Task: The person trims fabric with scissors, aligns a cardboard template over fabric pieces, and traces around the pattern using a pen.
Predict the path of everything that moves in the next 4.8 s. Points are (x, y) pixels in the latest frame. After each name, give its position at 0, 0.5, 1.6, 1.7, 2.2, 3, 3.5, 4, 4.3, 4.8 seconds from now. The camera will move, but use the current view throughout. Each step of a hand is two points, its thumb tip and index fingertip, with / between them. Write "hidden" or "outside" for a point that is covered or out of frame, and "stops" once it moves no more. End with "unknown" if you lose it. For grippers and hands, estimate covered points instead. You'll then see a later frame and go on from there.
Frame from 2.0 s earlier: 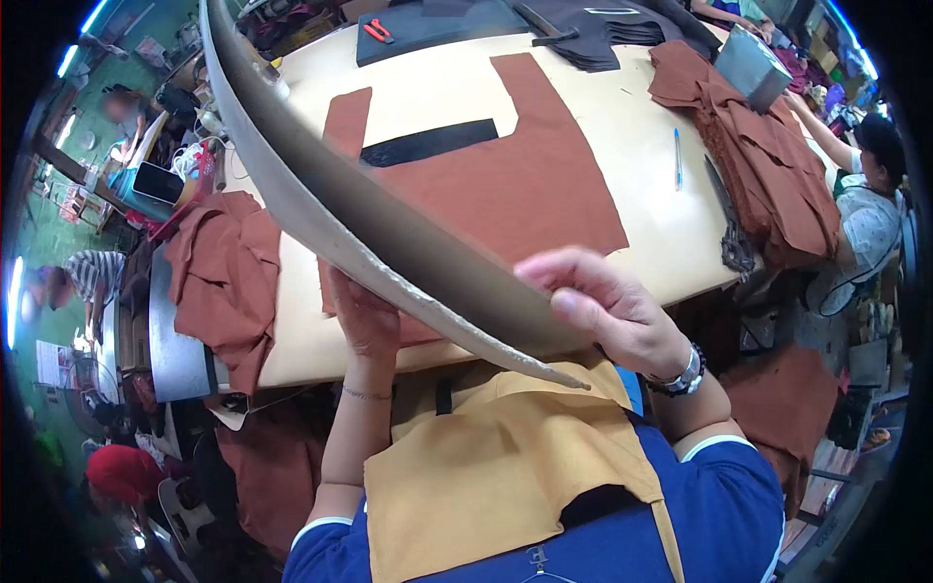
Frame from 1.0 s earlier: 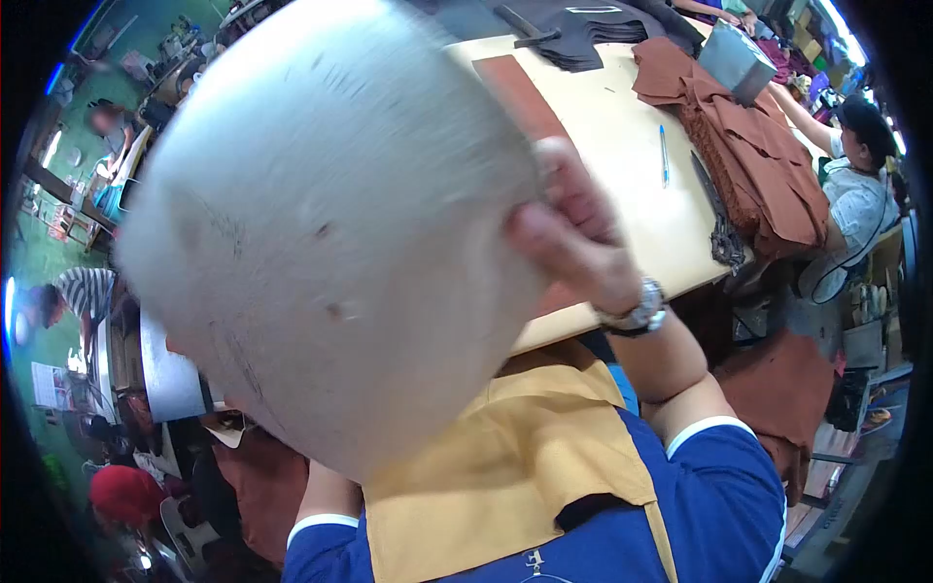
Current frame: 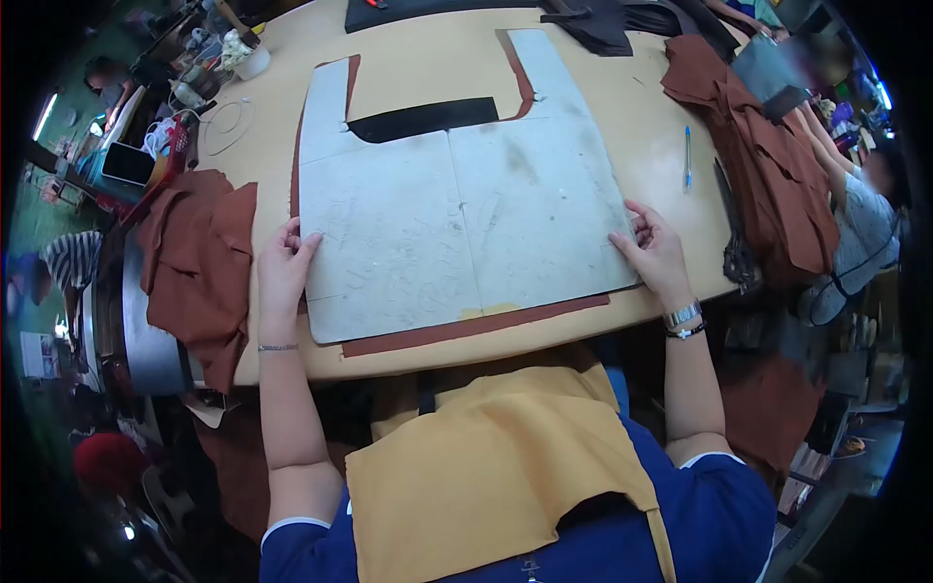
white cardboard pattern template: (461, 211) (462, 207) (459, 215) (459, 215) (461, 218) (443, 223) (469, 225) stops
blue ballpoint pen: (688, 157) (688, 157) (688, 157) (688, 157) (688, 157) (696, 181) (722, 178) (671, 262) (669, 264) (681, 253)
left hand: (316, 235)/(302, 218) (313, 234)/(295, 220) (306, 236)/(296, 219) (306, 236)/(298, 218) (302, 236)/(295, 217) (304, 238)/(295, 220) (137, 370)/(128, 331) (312, 435)/(321, 386) (336, 442)/(343, 388) (265, 296)/(274, 208)
right hand: (613, 236)/(626, 203) (610, 233)/(621, 203) (622, 225)/(626, 206) (622, 225)/(626, 205) (631, 215)/(630, 207) (695, 170)/(693, 160) (710, 183)/(722, 173) (648, 257)/(653, 256) (637, 263)/(648, 266) (684, 255)/(668, 238)

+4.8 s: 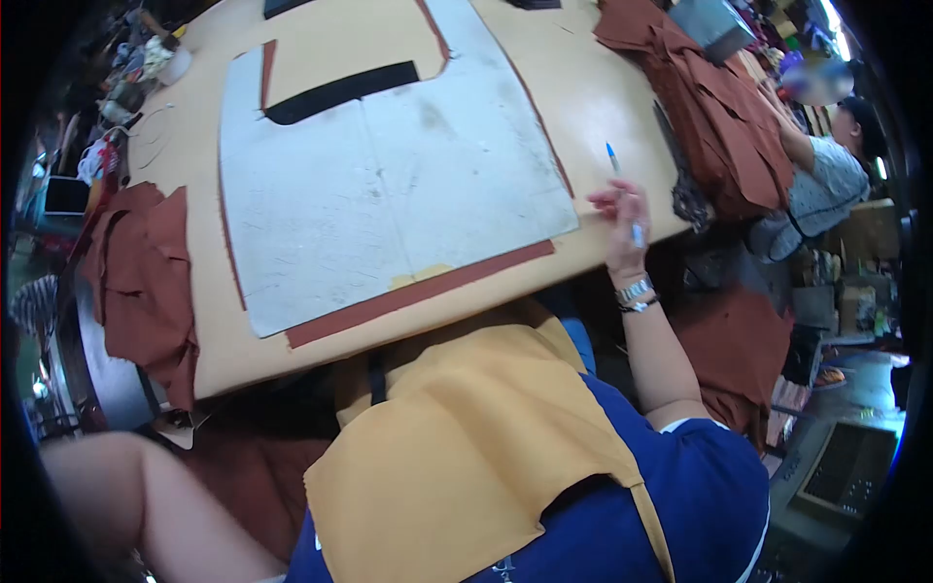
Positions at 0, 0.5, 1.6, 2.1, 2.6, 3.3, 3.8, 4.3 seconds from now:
blue ballpoint pen: (624, 192) (539, 104) (401, 76) (286, 86) (286, 91) (475, 32) (492, 45) (501, 45)
left hand: (159, 286)/(161, 193) (347, 132)/(334, 104) (303, 175)/(289, 142) (303, 177)/(279, 141) (303, 176)/(279, 142) (305, 179)/(280, 139) stops
right hand: (628, 193)/(609, 179) (523, 96)/(513, 83) (375, 87)/(376, 88) (270, 105)/(274, 105) (270, 109)/(274, 111) (441, 36)/(443, 38) (465, 50)/(469, 54) (475, 43)/(473, 46)

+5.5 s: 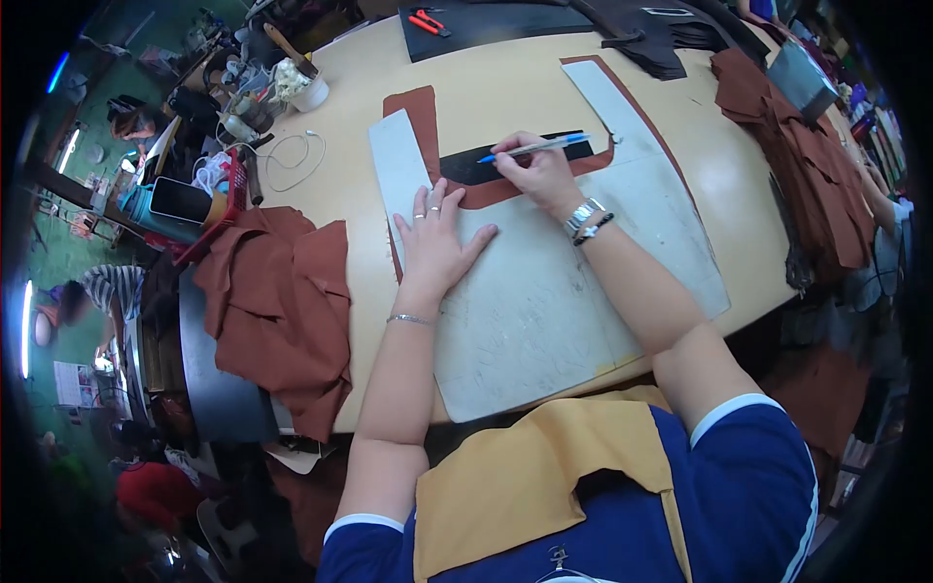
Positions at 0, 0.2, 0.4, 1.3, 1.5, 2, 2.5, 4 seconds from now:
white cardboard pattern template: (561, 277) (545, 282) (543, 284) (562, 271) (568, 266) (559, 254) (621, 216) (757, 165)
blue ballpoint pen: (532, 147) (476, 147) (476, 151) (583, 190) (696, 239) (731, 231) (841, 278) (695, 232)
rust-brown U-shaped fabric piece: (488, 194) (488, 194) (488, 194) (488, 194) (488, 194) (488, 194) (488, 194) (192, 519)
left hand: (493, 231)/(456, 194) (491, 231)/(453, 193) (491, 229)/(453, 191) (478, 224)/(413, 173) (461, 224)/(393, 184) unknown
right hand: (499, 158)/(497, 155) (451, 162)/(452, 161) (448, 166)/(451, 165) (559, 173)/(555, 162) (676, 232)/(683, 212) (705, 224)/(706, 210) (813, 228)/(813, 200) (673, 227)/(676, 200)

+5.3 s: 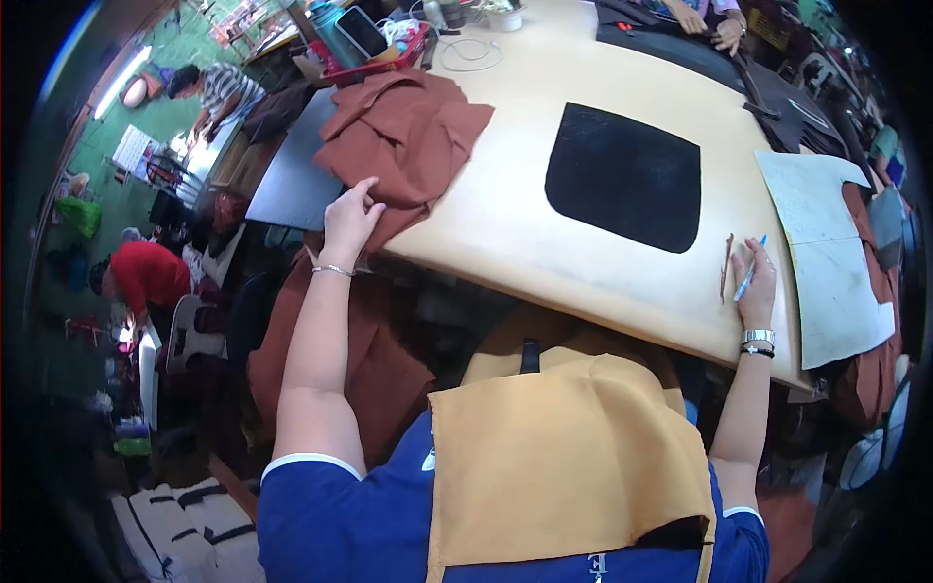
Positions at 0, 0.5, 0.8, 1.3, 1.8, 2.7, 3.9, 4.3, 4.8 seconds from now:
blue ballpoint pen: (751, 268) (750, 268) (751, 267) (778, 280) (678, 265) (820, 69) (790, 326) (739, 294) (785, 262)
rust-brown U-shaped fabric piece: (405, 143) (406, 136) (412, 125) (633, 203) (635, 207) (688, 65) (658, 192) (657, 188) (658, 229)
left hand: (387, 208)/(374, 184) (388, 176)/(397, 167) (393, 61)/(395, 69) (616, 286)/(627, 244) (631, 255)/(631, 248) outside (542, 226)/(548, 219) (558, 226)/(561, 219) (572, 280)/(566, 254)
right hand: (739, 256)/(749, 242) (739, 256)/(750, 243) (739, 255)/(749, 243) (781, 252)/(775, 246) (673, 267)/(673, 243) (817, 58)/(814, 49) (776, 320)/(782, 321) (723, 288)/(732, 281) (763, 252)/(778, 245)

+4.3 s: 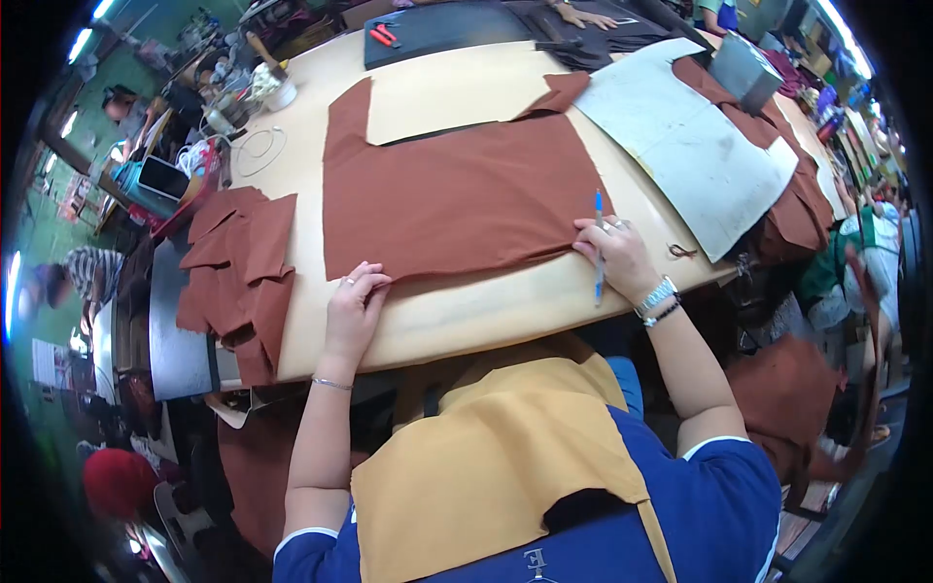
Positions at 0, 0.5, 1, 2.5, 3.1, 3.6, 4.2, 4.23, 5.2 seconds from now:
white cardboard pattern template: (682, 143) (682, 143) (682, 143) (664, 140) (656, 53) (478, 194) (480, 223) stops
blue ballpoint pen: (599, 245) (633, 186) (571, 85) hidden hidden (698, 167) (638, 224) (638, 224) (651, 222)
rust-brown U-shaped fabric piece: (459, 197) (478, 236) (477, 230) (491, 324) stops
left hand: (384, 288)/(383, 281) (417, 334)/(401, 313) (418, 310)/(406, 291) outside (417, 204)/(434, 204) (338, 232)/(333, 214) (351, 245)/(333, 226) stops
right hand: (579, 249)/(585, 237) (604, 191)/(618, 173) (570, 90)/(569, 84) (741, 191)/(743, 188) (770, 32)/outside (641, 144)/(632, 134) (605, 227)/(621, 202) (606, 228)/(621, 202) (627, 212)/(631, 202)

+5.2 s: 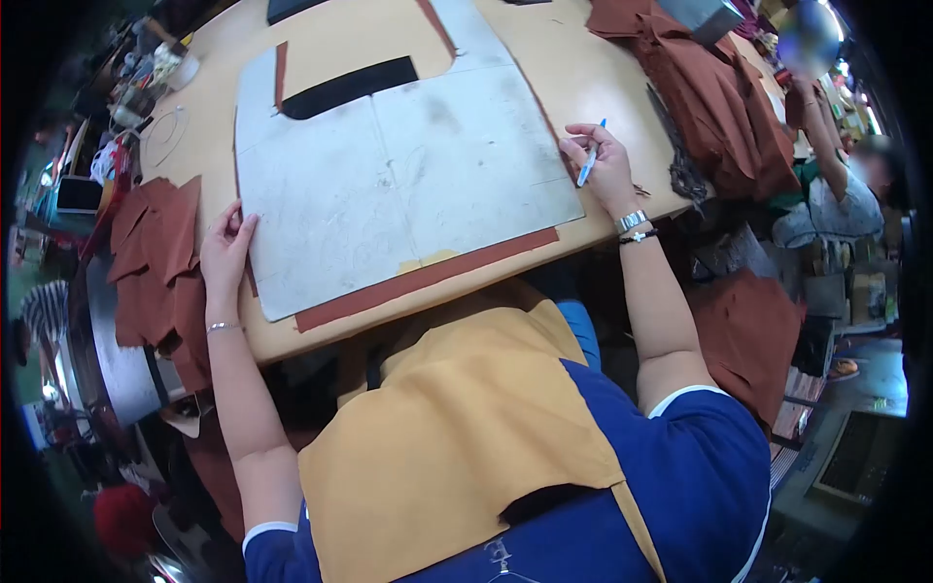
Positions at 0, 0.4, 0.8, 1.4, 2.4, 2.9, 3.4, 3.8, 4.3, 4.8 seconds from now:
blue ballpoint pen: (592, 153) (606, 159) (668, 230) (451, 61) (413, 72) (309, 79) (302, 92) (387, 47) (500, 47) (499, 49)
left hand: (252, 218)/(240, 203) (256, 220)/(241, 206) (255, 207)/(234, 188) (360, 134)/(351, 104) (336, 162)/(314, 132) (332, 170)/(295, 137) stops
right hand: (563, 143)/(567, 132) (581, 149)/(586, 136) (652, 209)/(649, 203) (419, 66)/(415, 60) (381, 80)/(383, 78) (288, 98)/(292, 98) (284, 109)/(286, 107) (356, 55)/(357, 57) (473, 52)/(475, 53) (471, 53)/(473, 54)

